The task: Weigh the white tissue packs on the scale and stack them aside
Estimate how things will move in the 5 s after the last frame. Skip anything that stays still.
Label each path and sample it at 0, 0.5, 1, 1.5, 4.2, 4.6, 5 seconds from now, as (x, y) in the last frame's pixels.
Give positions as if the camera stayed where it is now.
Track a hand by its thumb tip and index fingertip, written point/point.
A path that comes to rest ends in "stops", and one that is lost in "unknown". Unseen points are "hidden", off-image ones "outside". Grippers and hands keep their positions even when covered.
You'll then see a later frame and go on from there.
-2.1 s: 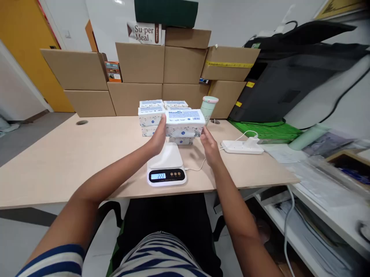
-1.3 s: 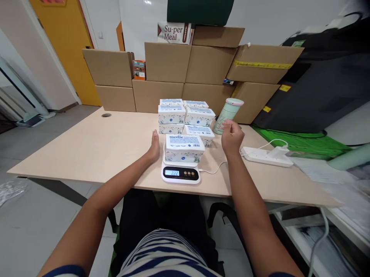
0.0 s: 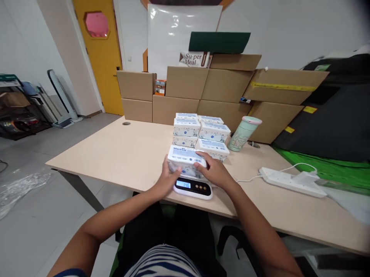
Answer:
white tissue pack: (186, 162) (139, 143) (125, 127) (136, 121) (139, 121) (153, 124) (152, 126)
left hand: (176, 156)/(172, 146) (150, 155)/(147, 144) (135, 132)/(132, 125) (146, 126)/(142, 119) (140, 121)/(137, 119) (151, 125)/(148, 121) (164, 124)/(172, 124)
right hand: (198, 157)/(198, 151) (168, 151)/(165, 137) (222, 151)/(224, 141) (219, 150)/(221, 143) (214, 158)/(216, 140) (212, 158)/(213, 141) (223, 151)/(217, 141)

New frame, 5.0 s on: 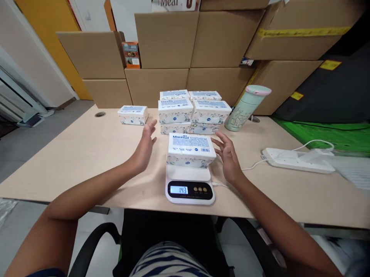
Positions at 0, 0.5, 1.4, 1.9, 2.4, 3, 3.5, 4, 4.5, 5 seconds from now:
white tissue pack: (191, 150) (194, 151) (194, 148) (194, 148) (166, 135) (130, 108) (132, 111) (129, 103) stops
white tissue pack: (210, 112) (210, 112) (210, 112) (210, 112) (210, 112) (210, 112) (210, 112) (210, 112) (204, 113) (199, 138)
left hand: (143, 122)/(156, 117) (162, 137)/(175, 129) (150, 136)/(158, 129) (153, 136)/(160, 129) (121, 138)/(120, 115) (101, 133)/(90, 131) (101, 134)/(92, 132) (102, 135)/(89, 131) (96, 133)/(83, 128) (91, 129)/(86, 127)
right hand: (228, 147)/(216, 131) (226, 147)/(216, 126) (230, 140)/(218, 126) (222, 149)/(218, 125) (175, 147)/(169, 114) (134, 115)/(138, 100) (141, 118)/(142, 103) (172, 100)/(173, 88) (207, 123)/(209, 110) (206, 153)/(209, 132)

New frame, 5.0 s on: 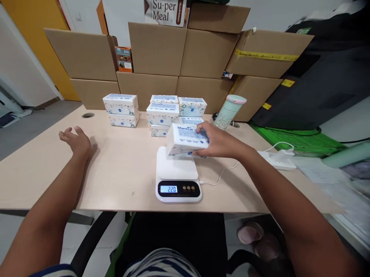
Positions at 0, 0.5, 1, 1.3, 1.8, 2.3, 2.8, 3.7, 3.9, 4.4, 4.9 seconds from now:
white tissue pack: (187, 140) (176, 159) (180, 159) (180, 159) (180, 159) (180, 159) (180, 159) (180, 159) (180, 159) (142, 149) (114, 137)
left hand: (78, 130)/(72, 128) (77, 128)/(75, 132) (131, 234)/(129, 243) unknown
right hand: (193, 154)/(196, 135) (184, 170)/(183, 151) (195, 179)/(195, 145) (219, 148)/(216, 134) (226, 150)/(227, 133) (225, 149)/(224, 132) (237, 147)/(235, 131) (231, 145)/(228, 131) (226, 146)/(222, 132) (149, 167)/(153, 135) (122, 143)/(123, 131)

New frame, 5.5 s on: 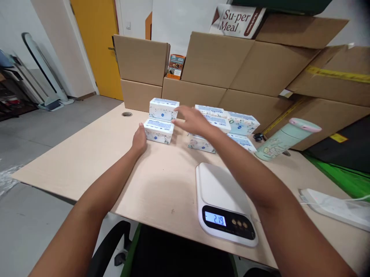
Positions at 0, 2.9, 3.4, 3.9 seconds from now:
white tissue pack: (215, 125) (225, 169) (231, 172) (230, 163)
right hand: (172, 122)/(172, 113) (282, 163)/(242, 152) (293, 165)/(234, 152) (242, 185)/(253, 138)

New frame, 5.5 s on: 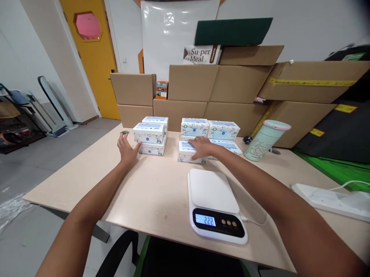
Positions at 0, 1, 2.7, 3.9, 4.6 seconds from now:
white tissue pack: (192, 152) (207, 184) (223, 185) (213, 181) (145, 158)
right hand: (190, 162)/(187, 141) (213, 198)/(197, 158) (272, 163)/(251, 157) (230, 169)/(219, 150) (145, 167)/(144, 155)

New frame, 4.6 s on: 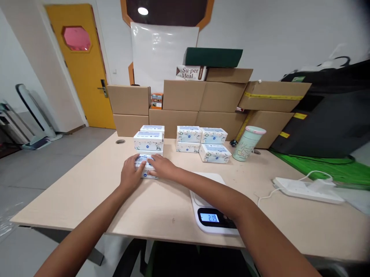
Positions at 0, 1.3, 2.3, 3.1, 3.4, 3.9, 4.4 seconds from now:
white tissue pack: (147, 165) (154, 162) stops
white tissue pack: (215, 153) (237, 169) (222, 182) stops
left hand: (144, 160)/(141, 156) (194, 180)/(189, 161) (174, 162)/(184, 160) (182, 162)/(181, 154) stops
right hand: (147, 174)/(145, 163) (238, 179)/(237, 158) (245, 162)/(225, 148) (227, 173)/(226, 162) (227, 175)/(225, 163) stops

